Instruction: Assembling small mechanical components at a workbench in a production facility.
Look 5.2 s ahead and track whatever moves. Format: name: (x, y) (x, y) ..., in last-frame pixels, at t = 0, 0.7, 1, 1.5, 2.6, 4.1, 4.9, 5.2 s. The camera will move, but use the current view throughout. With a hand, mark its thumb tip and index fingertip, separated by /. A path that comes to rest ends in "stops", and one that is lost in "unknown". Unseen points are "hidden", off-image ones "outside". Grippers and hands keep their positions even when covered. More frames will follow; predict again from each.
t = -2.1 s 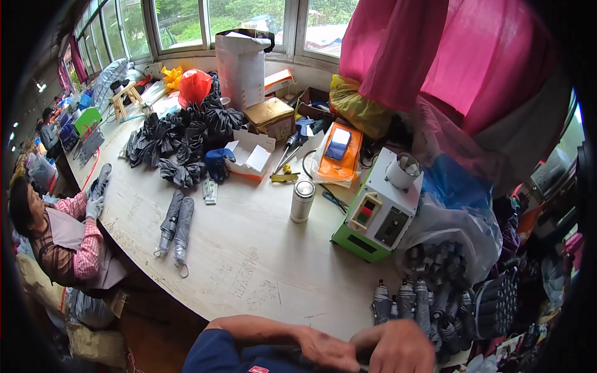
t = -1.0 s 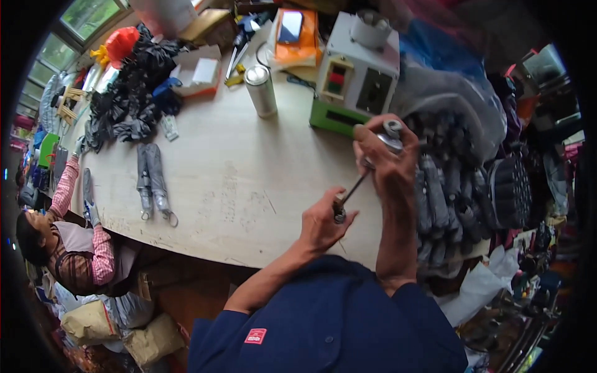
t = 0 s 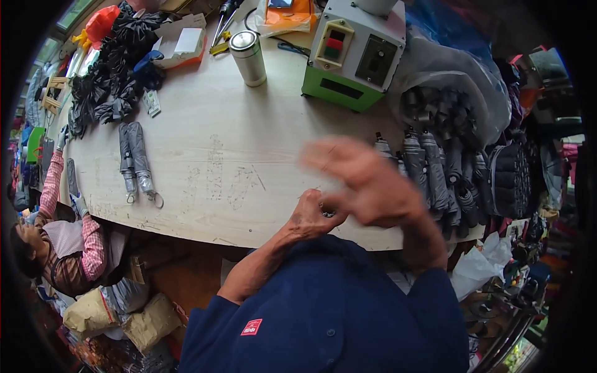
folded gray umbrella with silver handle: (326, 209) (266, 189) (202, 171) (144, 160) stops
folded gray umbrella: (385, 154) (384, 182) (384, 187) (332, 201) (315, 196) (320, 204) (316, 200) (306, 198)
silver umbrella handle with loop: hidden hidden hidden hidden hidden (415, 111) (370, 117) (348, 101)
left hand: (347, 218)/(339, 205) (273, 201)/(279, 187) (212, 167)/(206, 148) (281, 172)/(282, 146) (337, 167)/(332, 181) (345, 173)/(335, 195) (341, 165)/(329, 186) (331, 155)/(322, 177)
right hand: (322, 194)/(314, 157) (373, 140)/(382, 137) (377, 132)/(382, 132) (330, 174)/(328, 169) (422, 127)/(424, 115) (434, 117)/(418, 88) (373, 119)/(370, 94) (360, 173)/(364, 128)

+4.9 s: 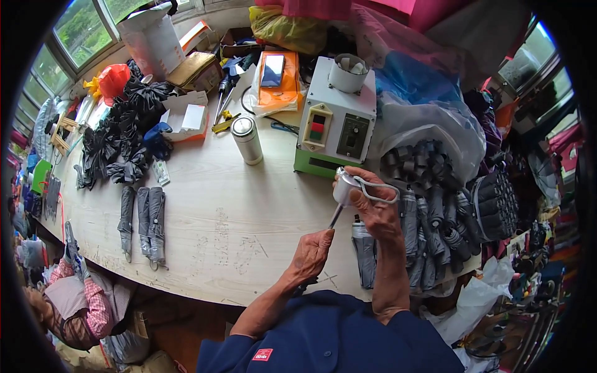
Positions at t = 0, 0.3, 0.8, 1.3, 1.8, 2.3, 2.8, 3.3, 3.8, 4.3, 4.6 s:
folded gray umbrella: (312, 261) (303, 260) (302, 248) (253, 266) (273, 283) (273, 290) (255, 272) (270, 296) (249, 289) (270, 300) (293, 286)
silver umbrella handle with loop: (348, 189) (332, 174) (333, 168) (342, 228) (337, 239) (335, 240) (338, 253) (334, 251) (333, 257) (356, 243) (364, 224)
left hand: (331, 230)/(322, 249) (322, 222)/(315, 241) (318, 214)/(312, 236) (314, 250)/(294, 264) (309, 261)/(299, 276) (314, 263)/(295, 275) (313, 263)/(294, 270) (309, 272)/(293, 288) (305, 273)/(290, 282) (309, 265)/(295, 280) (340, 268)/(324, 277)
right hand: (350, 191)/(347, 170) (340, 237)/(342, 202) (357, 212)/(340, 196) (344, 225)/(336, 217) (334, 245)/(322, 234) (333, 250)/(327, 238) (338, 256)/(328, 245) (337, 260)/(329, 249) (329, 262)/(322, 254) (351, 245)/(349, 243) (402, 240)/(391, 247)

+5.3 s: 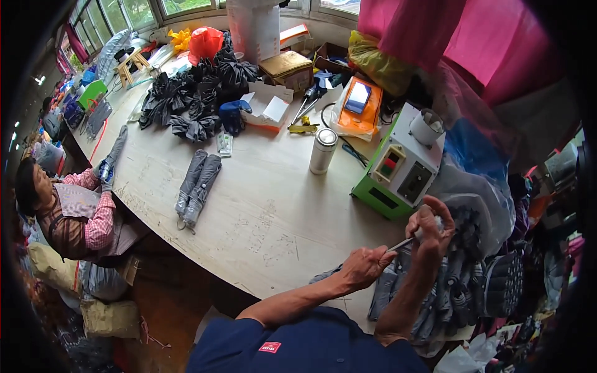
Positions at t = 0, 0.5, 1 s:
folded gray umbrella: (347, 271) (349, 278) (351, 288)
silver umbrella handle with loop: (427, 230) (410, 230) (396, 258)
left hand: (390, 260)/(381, 254) (369, 277)/(363, 273) (367, 289)/(355, 294)
right hand: (422, 209)/(422, 201) (395, 220)/(387, 210) (373, 266)/(369, 238)

